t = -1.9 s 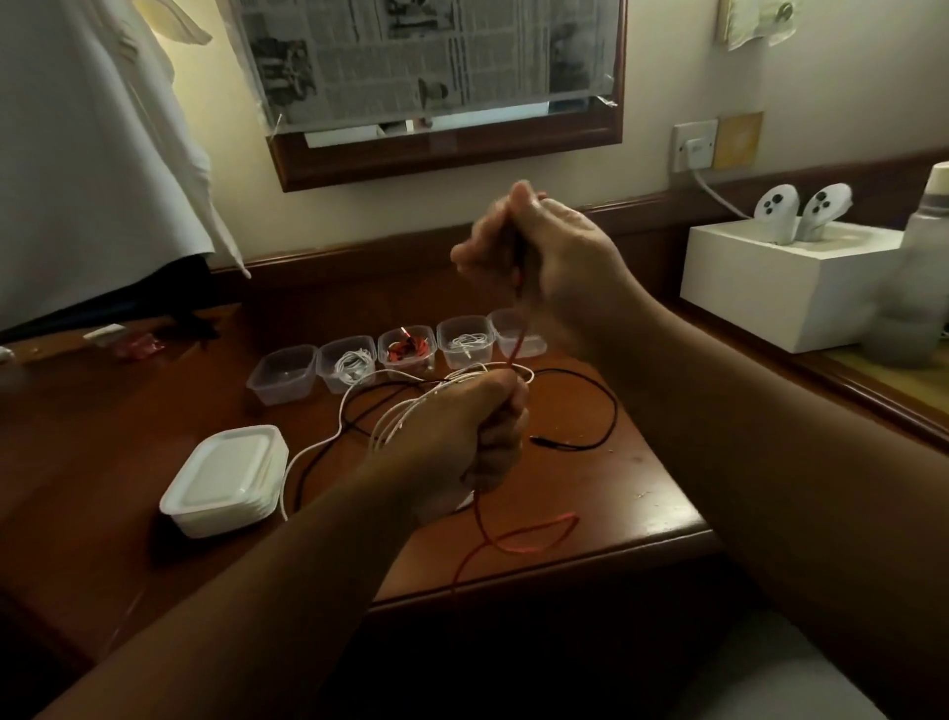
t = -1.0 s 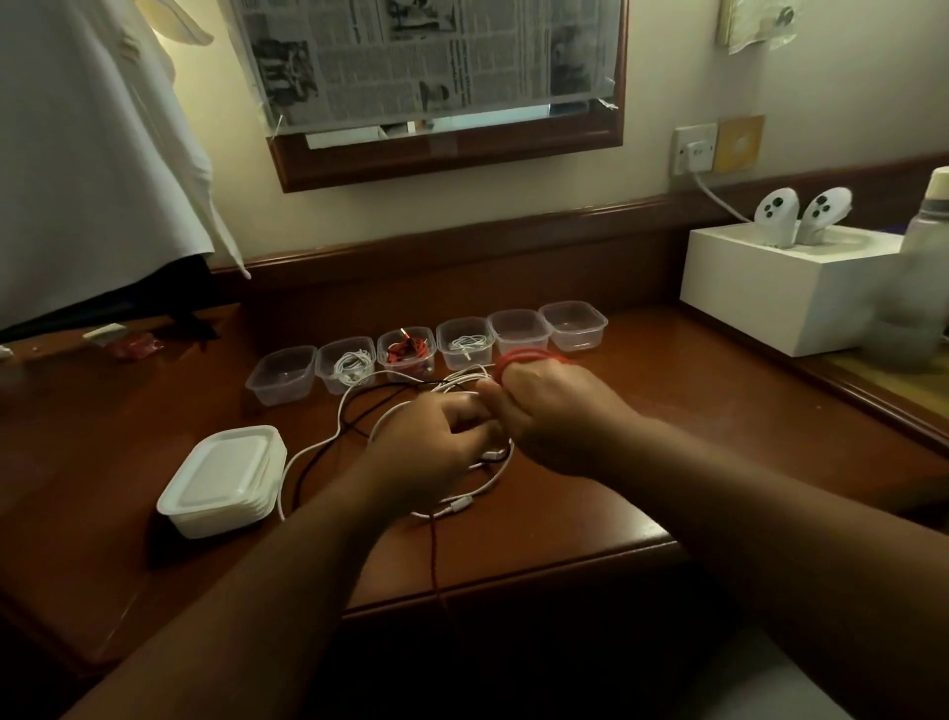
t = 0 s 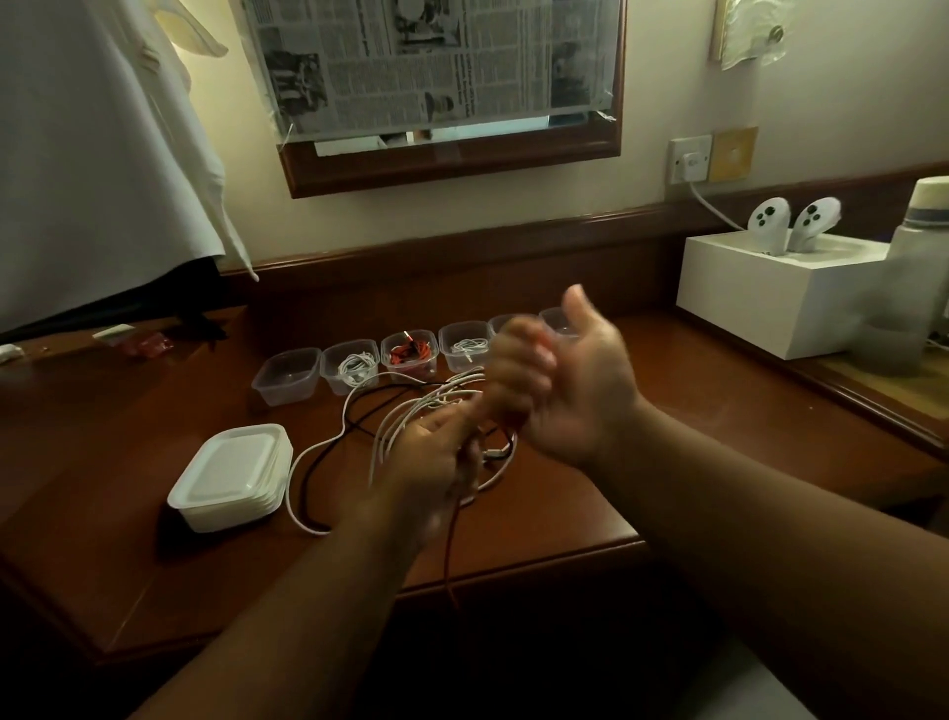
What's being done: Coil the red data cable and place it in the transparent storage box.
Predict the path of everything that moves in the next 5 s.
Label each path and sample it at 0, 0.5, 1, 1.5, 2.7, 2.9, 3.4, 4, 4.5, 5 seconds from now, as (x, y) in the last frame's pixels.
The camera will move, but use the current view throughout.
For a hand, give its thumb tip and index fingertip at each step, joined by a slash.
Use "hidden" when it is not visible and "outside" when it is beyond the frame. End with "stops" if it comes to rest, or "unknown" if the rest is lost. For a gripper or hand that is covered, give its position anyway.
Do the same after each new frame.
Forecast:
red data cable: (501, 419) (502, 398) (508, 396) (555, 328) (563, 354) (542, 347) (560, 347) (515, 401) (495, 414) (551, 349)
left hand: (490, 402)/(494, 433) (475, 391)/(480, 411) (489, 411)/(485, 417) (520, 432)/(528, 443) (511, 420)/(530, 453) (523, 433)/(527, 457) (505, 414)/(527, 440) (473, 391)/(476, 417) (501, 420)/(487, 424) (521, 430)/(535, 440)
right hand: (570, 286)/(538, 338) (514, 319)/(509, 412) (473, 371)/(499, 449) (525, 308)/(528, 386) (618, 276)/(550, 337) (503, 333)/(516, 401) (619, 277)/(546, 337) (553, 303)/(521, 386) (491, 364)/(496, 453) (583, 276)/(523, 338)

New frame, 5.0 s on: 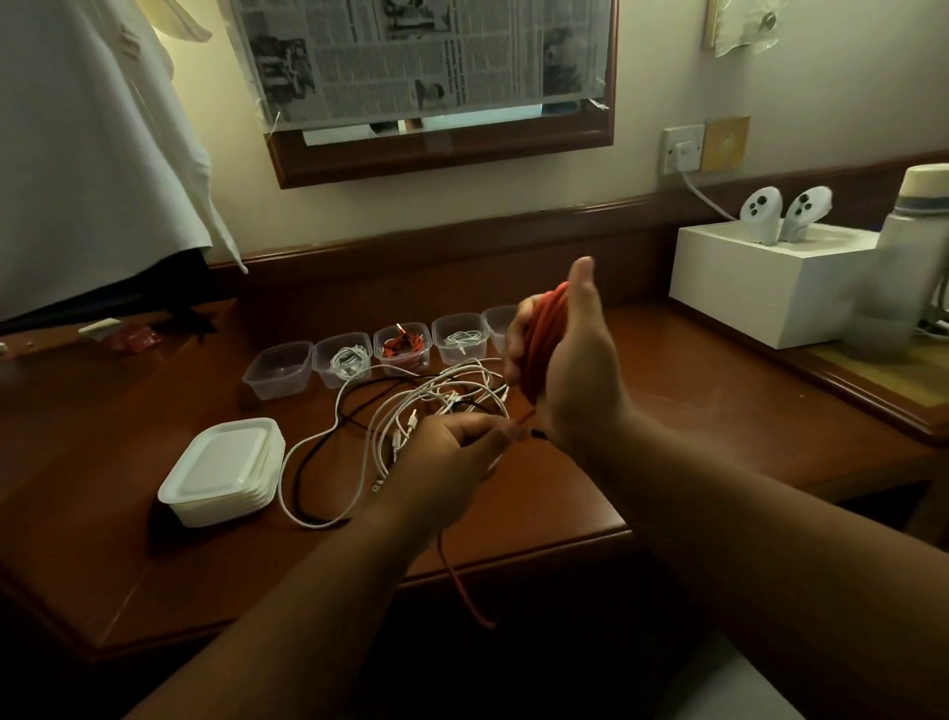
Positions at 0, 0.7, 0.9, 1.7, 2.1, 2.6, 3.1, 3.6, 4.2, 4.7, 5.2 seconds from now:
red data cable: (543, 338) (520, 447) (522, 449) (510, 389) (497, 382) (494, 381) (518, 341) (511, 346) (514, 343) (547, 331) (513, 330)
left hand: (513, 421)/(527, 431) (518, 445)/(497, 384) (523, 431)/(513, 431) (493, 334)/(499, 377) (495, 333)/(497, 374) (495, 322)/(495, 368) (510, 340)/(513, 343) (513, 354)/(522, 354) (505, 359)/(524, 344) (513, 364)/(524, 359) (503, 357)/(510, 348)
right hand: (574, 264)/(514, 327) (478, 360)/(494, 462) (474, 359)/(504, 463) (501, 378)/(473, 377) (503, 357)/(485, 364) (492, 348)/(481, 361) (535, 309)/(508, 325) (521, 322)/(511, 330) (524, 322)/(518, 325) (556, 323)/(534, 334) (532, 330)/(511, 336)

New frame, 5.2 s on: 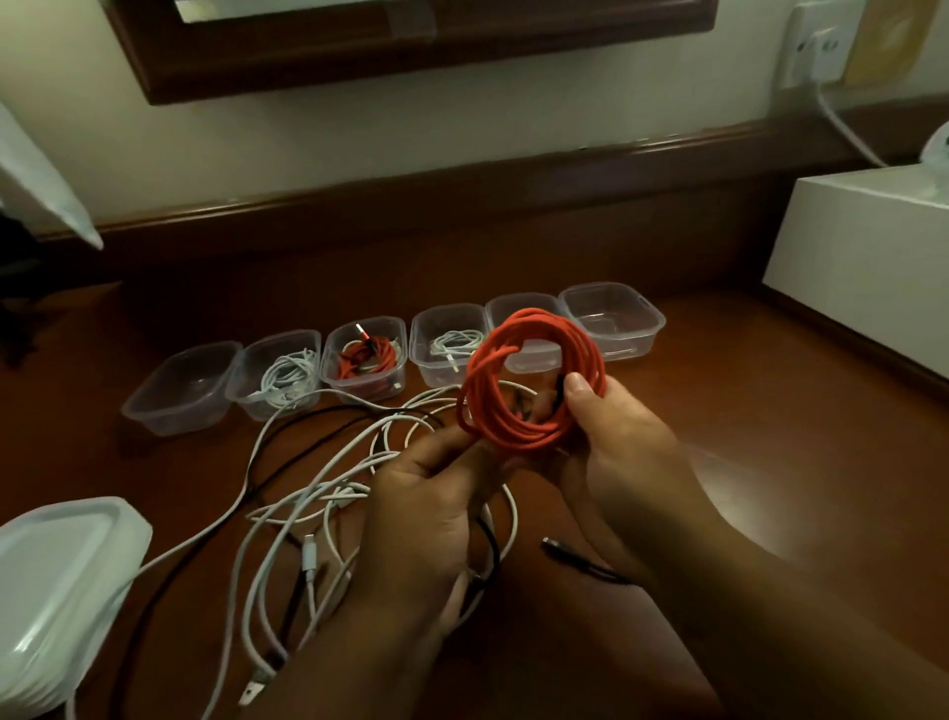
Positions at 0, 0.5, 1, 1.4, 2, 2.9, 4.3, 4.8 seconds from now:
red data cable: (529, 379) (514, 419) (486, 448) (495, 453) (552, 396) (541, 371) (500, 397) (497, 417)
left hand: (508, 444)/(522, 424) (543, 447)/(493, 376) (471, 426)/(481, 435) (489, 447)/(503, 426) (559, 506)/(555, 498) (524, 457)/(534, 442) (485, 430)/(413, 354) (502, 447)/(502, 413)
right hand: (566, 376)/(526, 384) (540, 396)/(510, 397) (503, 444)/(478, 416) (523, 392)/(487, 411) (591, 338)/(562, 369) (584, 361)/(568, 382) (521, 404)/(500, 407) (502, 432)/(482, 445)

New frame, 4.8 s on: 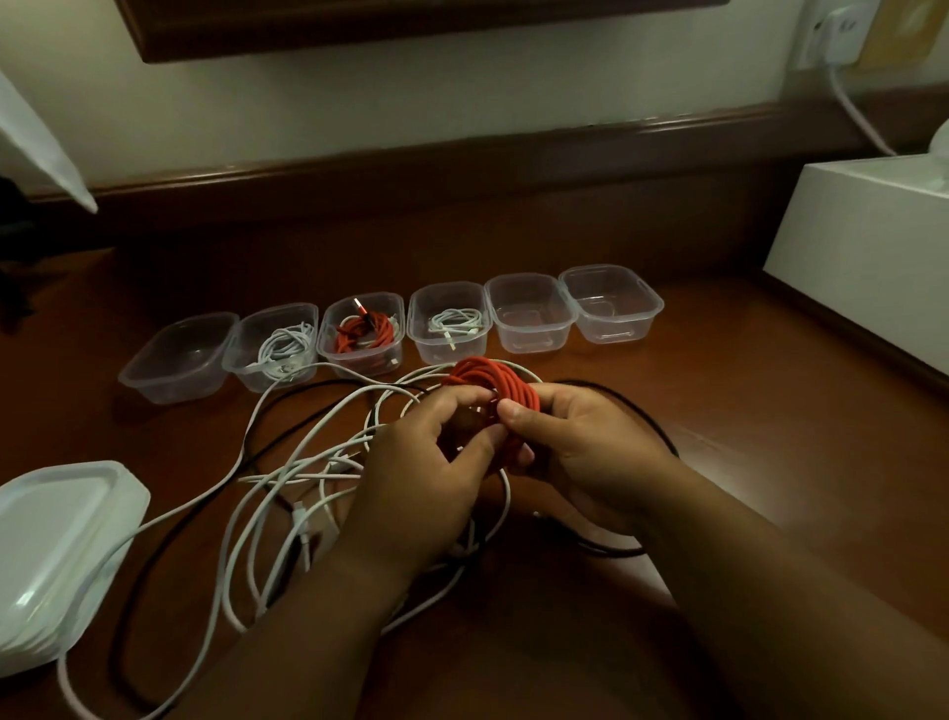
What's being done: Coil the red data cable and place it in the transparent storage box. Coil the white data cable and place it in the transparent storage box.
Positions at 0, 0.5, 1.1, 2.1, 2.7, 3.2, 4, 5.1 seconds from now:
red data cable: (492, 393) (493, 406) (506, 393) (507, 406) (543, 539) (453, 313) (458, 314) (446, 338)
white data cable: (334, 472) (334, 472) (334, 472) (334, 472) (334, 472) (334, 472) (334, 472) (376, 509)
left hand: (497, 423)/(497, 390) (485, 410)/(498, 395) (518, 420)/(511, 400) (511, 439)/(516, 426) (502, 460)/(526, 430) (430, 284)/(434, 291) (462, 327)/(453, 300) (422, 451)/(365, 460)
right hand: (497, 408)/(477, 421) (495, 418)/(482, 427) (508, 404)/(485, 415) (488, 424)/(492, 446) (522, 464)/(514, 514) (470, 306)/(469, 309) (462, 313)/(466, 299) (463, 423)/(462, 430)

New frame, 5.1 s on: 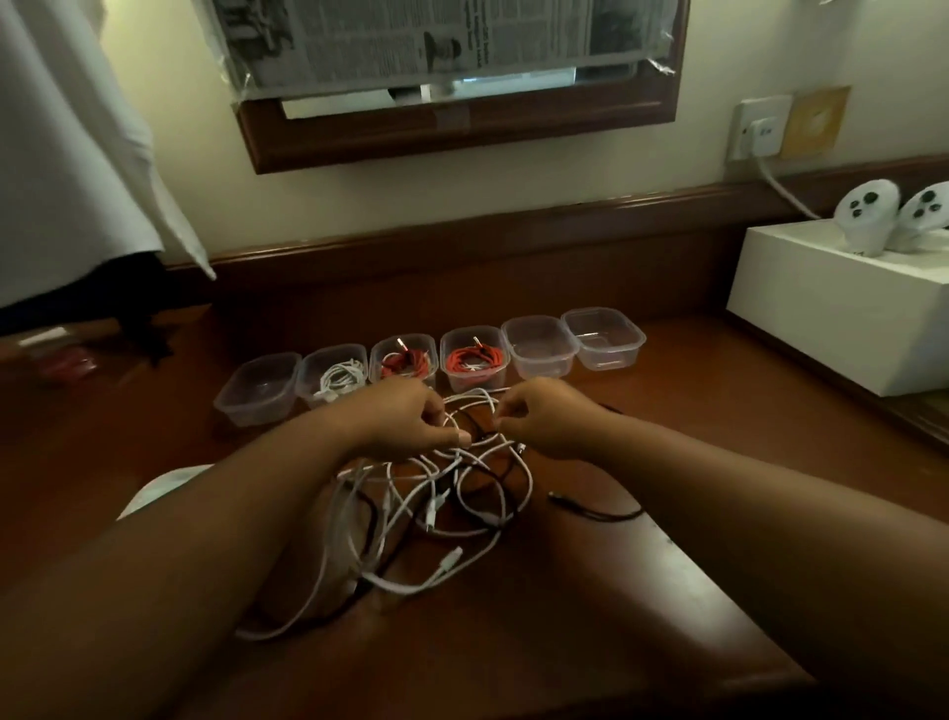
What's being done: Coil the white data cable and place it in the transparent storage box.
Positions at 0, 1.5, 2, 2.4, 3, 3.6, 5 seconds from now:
white data cable: (445, 475) (470, 401) (537, 384) (493, 375) (519, 353) (577, 308) (556, 326)
left hand: (471, 440)/(430, 448) (480, 462)/(472, 448) (500, 474)/(504, 458) (469, 366)/(466, 366) (474, 356)/(474, 359) (498, 430)/(490, 435) (496, 289)/(480, 298)
right hand: (496, 423)/(495, 429) (468, 344)/(436, 396) (502, 295)/(536, 332) (478, 394)/(519, 421) (513, 389)/(554, 360) (648, 228)/(598, 260) (623, 247)/(598, 285)

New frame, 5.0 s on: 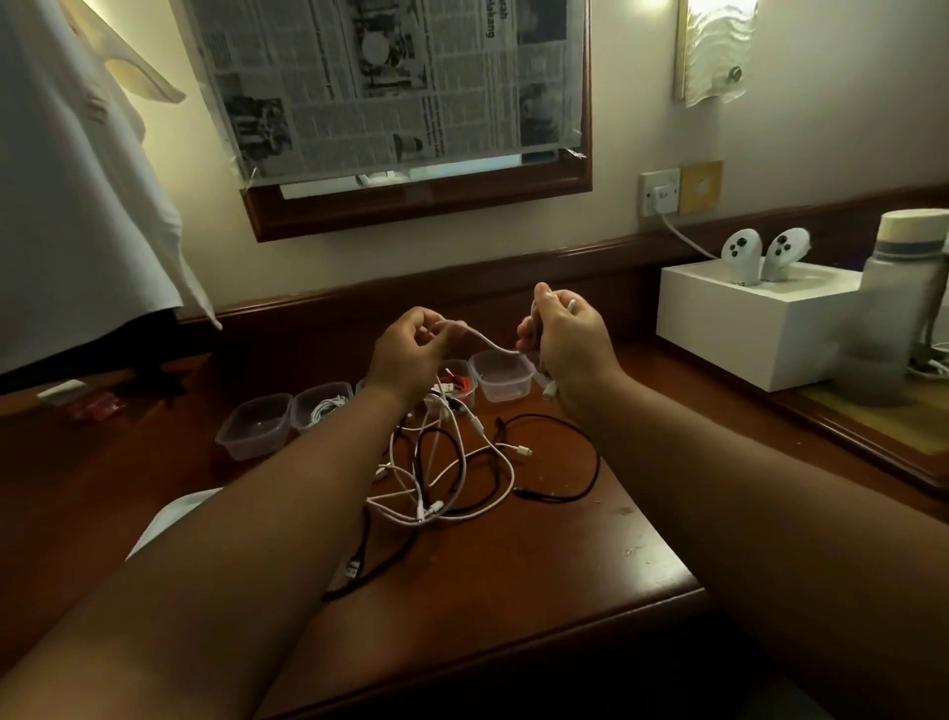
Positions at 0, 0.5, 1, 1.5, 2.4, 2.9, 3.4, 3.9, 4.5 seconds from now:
white data cable: (507, 349) (484, 340) (419, 540) (480, 497) (500, 502) (479, 476) (506, 463) (515, 444) (483, 532)
left hand: (457, 321)/(446, 329) (449, 324)/(448, 336) (474, 387)/(454, 413) (423, 380)/(457, 372) (472, 412)/(494, 430) (500, 468)/(507, 481) (491, 436)/(491, 457) (500, 508)/(500, 513) (458, 469)/(481, 485)
right hand: (542, 286)/(528, 313) (483, 367)/(491, 365) (506, 551)/(466, 559) (467, 420)/(500, 400) (462, 369)/(468, 413) (490, 434)/(499, 444) (484, 435)/(490, 489) (488, 488)/(487, 484) (454, 480)/(460, 516)

